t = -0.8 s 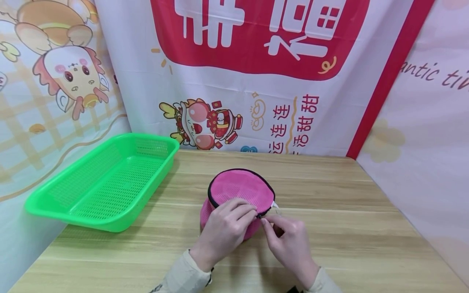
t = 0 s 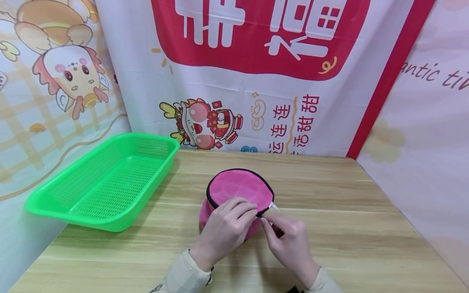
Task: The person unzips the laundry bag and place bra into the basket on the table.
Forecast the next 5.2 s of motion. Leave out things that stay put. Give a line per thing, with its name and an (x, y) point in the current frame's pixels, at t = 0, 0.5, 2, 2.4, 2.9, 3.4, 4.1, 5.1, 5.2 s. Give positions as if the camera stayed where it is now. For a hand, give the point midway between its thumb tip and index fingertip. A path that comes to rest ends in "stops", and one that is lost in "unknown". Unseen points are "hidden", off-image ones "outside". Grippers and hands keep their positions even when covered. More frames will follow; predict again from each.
left hand: (253, 214) (252, 213) (244, 197) (235, 194) (222, 193) stops

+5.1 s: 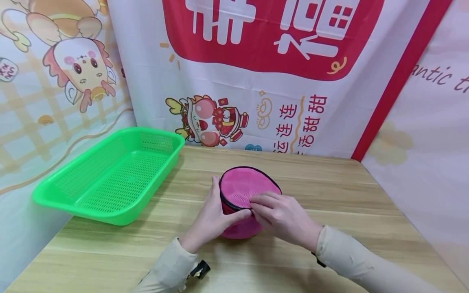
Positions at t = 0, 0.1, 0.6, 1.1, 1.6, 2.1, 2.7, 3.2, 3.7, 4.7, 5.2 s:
right hand: (248, 209) (249, 208) (258, 199) (269, 192) (281, 189) (295, 184) (303, 187) (307, 196) (305, 195) (300, 198) (283, 202)

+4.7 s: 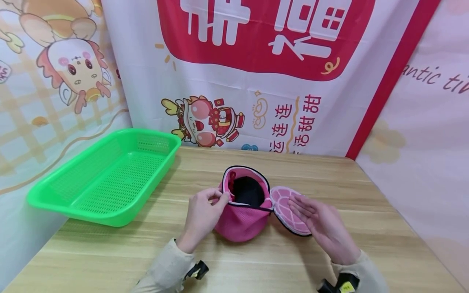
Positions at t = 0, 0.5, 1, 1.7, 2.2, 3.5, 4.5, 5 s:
left hand: (225, 196) (225, 196) (225, 196) (224, 196) (226, 182) (253, 187) (253, 194) (253, 196)
right hand: (295, 196) (278, 200) (269, 207) (266, 208) (268, 206) (270, 205) stops

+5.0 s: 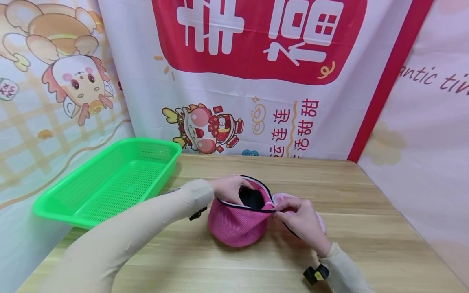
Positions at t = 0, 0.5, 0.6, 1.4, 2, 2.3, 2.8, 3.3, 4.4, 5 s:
black bra: (252, 199) (255, 202) (255, 202) (257, 200) (256, 196) (257, 197) (259, 200) (256, 193) (257, 178) (256, 165)
left hand: (251, 201) (253, 208) (253, 209) (253, 205) (253, 197) (252, 204) (249, 205) (248, 196) (246, 170) (243, 160)

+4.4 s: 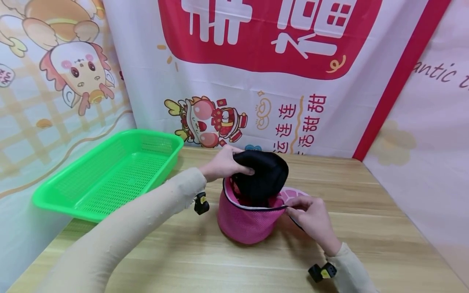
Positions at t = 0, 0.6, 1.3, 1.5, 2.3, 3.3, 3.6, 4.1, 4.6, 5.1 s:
black bra: (262, 175) (262, 162) (264, 144) (264, 137) (260, 117) (242, 99) (230, 97) (209, 95) (187, 88) (164, 88)
left hand: (250, 167) (248, 156) (248, 139) (249, 132) (244, 114) (227, 98) (217, 97) (197, 95) (176, 88) (153, 89)

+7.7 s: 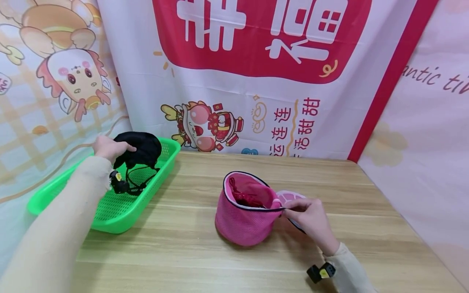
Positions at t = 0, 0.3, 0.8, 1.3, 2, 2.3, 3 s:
black bra: (139, 151) (140, 154) (138, 177) stops
left hand: (124, 145) (124, 150) (135, 150) (164, 147) (201, 137) (219, 142) (247, 175)

